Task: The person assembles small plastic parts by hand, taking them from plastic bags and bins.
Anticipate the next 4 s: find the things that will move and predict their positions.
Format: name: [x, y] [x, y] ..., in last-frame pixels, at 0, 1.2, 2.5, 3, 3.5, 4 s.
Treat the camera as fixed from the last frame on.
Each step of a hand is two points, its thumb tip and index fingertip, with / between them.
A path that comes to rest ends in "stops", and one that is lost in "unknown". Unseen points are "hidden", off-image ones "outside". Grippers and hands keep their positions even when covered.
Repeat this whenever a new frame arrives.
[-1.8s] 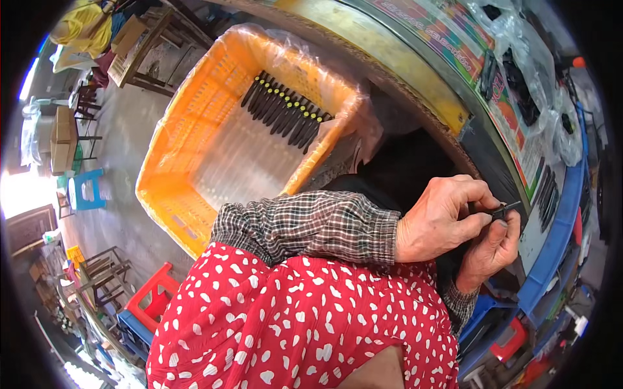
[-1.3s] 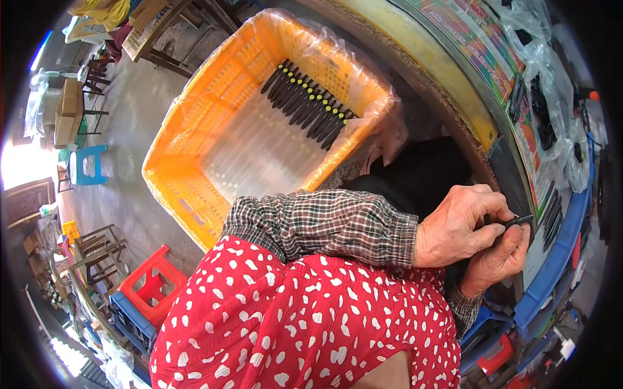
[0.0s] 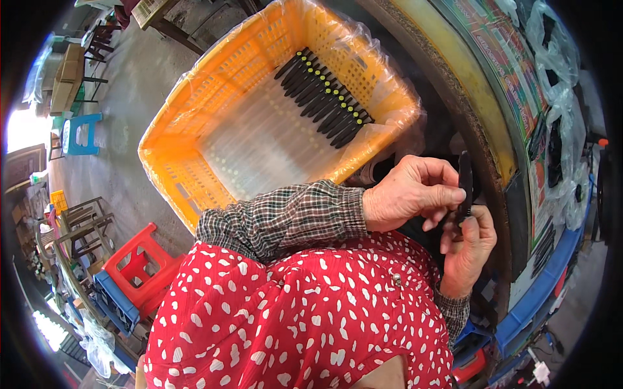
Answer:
black plastic compass with yellow dot: [465, 185] [264, 86] stops
left hand: [458, 195]/[457, 194] [266, 95]/[260, 89] [254, 101]/[248, 96] stops
right hand: [468, 214]/[464, 212] [424, 198]/[424, 194] [416, 201]/[417, 197] [416, 199]/[417, 196] [466, 363]/[496, 329] [479, 364]/[493, 327]

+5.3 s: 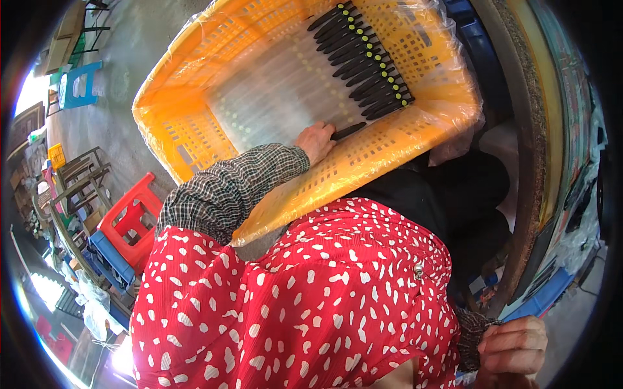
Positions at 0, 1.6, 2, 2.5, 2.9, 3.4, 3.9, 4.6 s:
left hand: [333, 145]/[330, 134] [330, 141]/[330, 131] [330, 143]/[329, 132] [317, 97]/[316, 91] [303, 95]/[302, 89] [311, 114]/[310, 108] [316, 125]/[317, 120] [309, 102]/[308, 96]

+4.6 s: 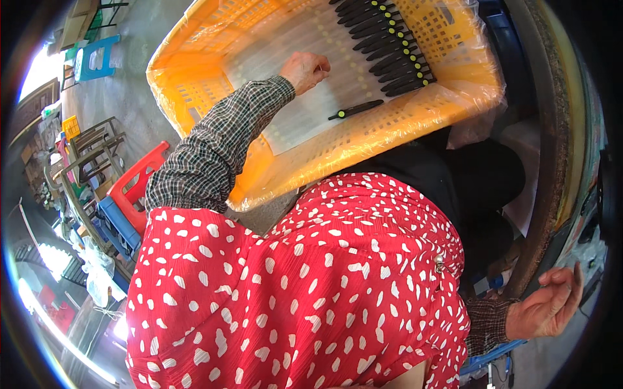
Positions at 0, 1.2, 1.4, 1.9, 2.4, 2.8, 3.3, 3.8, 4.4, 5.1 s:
black plastic leg with round holed head: hidden hidden hidden hidden hidden hidden [595, 197] [595, 197] [588, 169] [600, 158]
left hand: [324, 74]/[324, 68] [337, 108]/[336, 100] [341, 116]/[339, 106] [343, 120]/[340, 111] [342, 119]/[339, 109] [342, 103]/[339, 95] [393, 60]/[392, 51] unknown
right hand: [566, 286]/[577, 262] [578, 258]/[582, 244] [578, 257]/[582, 243] [578, 256]/[582, 242] [576, 256]/[580, 242] [575, 254]/[578, 241] [570, 248]/[573, 240] [561, 267]/[564, 260] [546, 284]/[549, 282] [548, 285]/[547, 290]

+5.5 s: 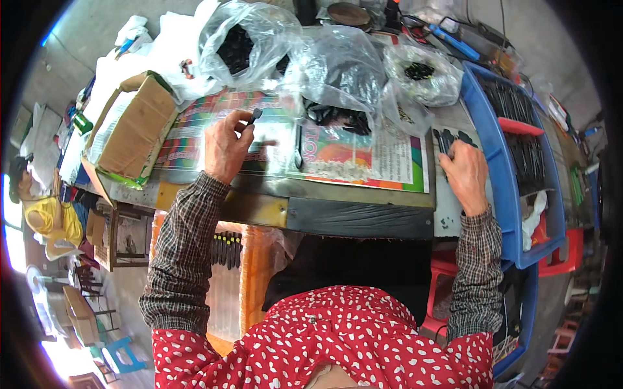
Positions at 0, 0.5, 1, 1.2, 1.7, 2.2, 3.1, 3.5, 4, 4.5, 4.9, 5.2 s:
black plastic leg with round holed head: [250, 121] [236, 77] hidden hidden hidden hidden [265, 61] [288, 109] [335, 218] [318, 230] [308, 233] [318, 237]
black plastic tapered leg: [446, 146] [441, 149] [419, 150] [416, 152] [416, 154] [416, 155] [419, 157] [414, 160] [375, 209] [365, 241] [356, 251] [353, 254]
left hand: [249, 128]/[247, 119] [240, 83]/[231, 78] [282, 71]/[280, 65] [283, 72]/[282, 65] [287, 70]/[283, 63] [288, 66]/[286, 59] [277, 66]/[267, 69] [303, 117]/[296, 121] [348, 225]/[342, 218] [341, 234]/[343, 233] [331, 232]/[333, 228] [332, 236]/[335, 226]
right hand: [443, 154]/[456, 159] [438, 162]/[446, 161] [416, 169]/[416, 154] [414, 172]/[416, 155] [415, 172]/[418, 157] [415, 174]/[419, 158] [416, 173]/[419, 158] [405, 180]/[412, 160] [370, 227]/[373, 215] [360, 247]/[359, 244] [351, 258]/[351, 254] [348, 262]/[349, 257]

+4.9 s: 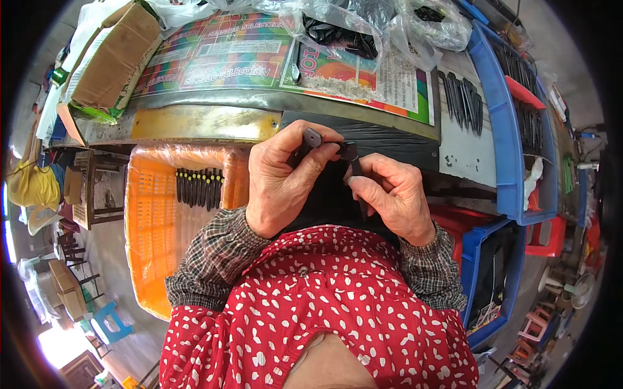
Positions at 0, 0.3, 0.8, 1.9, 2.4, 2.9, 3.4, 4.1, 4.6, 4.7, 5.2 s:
black plastic leg with round holed head: [305, 146] [316, 153] [320, 154] [317, 159] [301, 149] [317, 185] [314, 198] [322, 196] [328, 194] stops
black plastic tapered leg: [357, 175] [353, 180] [351, 188] [348, 193] [350, 187] [348, 187] [347, 189] [342, 191] [339, 193] [338, 193] [334, 195]
left hand: [332, 148]/[334, 144] [331, 155]/[335, 143] [331, 157]/[340, 146] [331, 164]/[335, 154] [303, 158]/[308, 148] [318, 187]/[324, 178] [321, 194]/[321, 185] [328, 187]/[328, 185] [334, 183]/[333, 185] stops
right hand: [352, 183]/[351, 180] [348, 187]/[348, 184] [345, 189]/[344, 191] [340, 191]/[338, 189] [343, 189]/[339, 177] [341, 191]/[340, 164] [340, 194]/[341, 165] [335, 197]/[337, 162] [332, 198]/[336, 160] [332, 198]/[335, 160] [327, 201]/[331, 161]

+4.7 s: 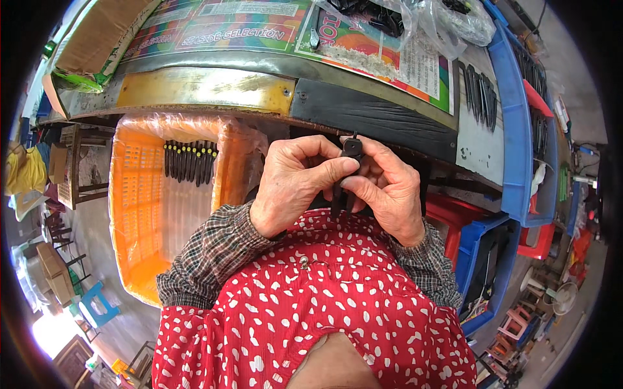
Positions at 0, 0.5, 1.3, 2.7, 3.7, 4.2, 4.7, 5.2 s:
black plastic leg with round holed head: [344, 175] [345, 175] [342, 180] [355, 169] [277, 83] [267, 84] [265, 80] [260, 78]
black plastic tapered leg: [352, 175] [348, 177] [345, 182] [359, 167] [282, 81] [271, 81] [269, 77] [263, 76]
left hand: [350, 163]/[347, 166] [349, 165]/[348, 165] [345, 168]/[343, 171] [353, 178]/[351, 176] [275, 93]/[280, 93] [263, 91]/[268, 88] [262, 86]/[268, 86] [257, 88]/[263, 88]
right hand: [345, 181]/[350, 138] [340, 184]/[346, 139] [339, 184]/[343, 142] [359, 167]/[360, 164] outside outside outside outside

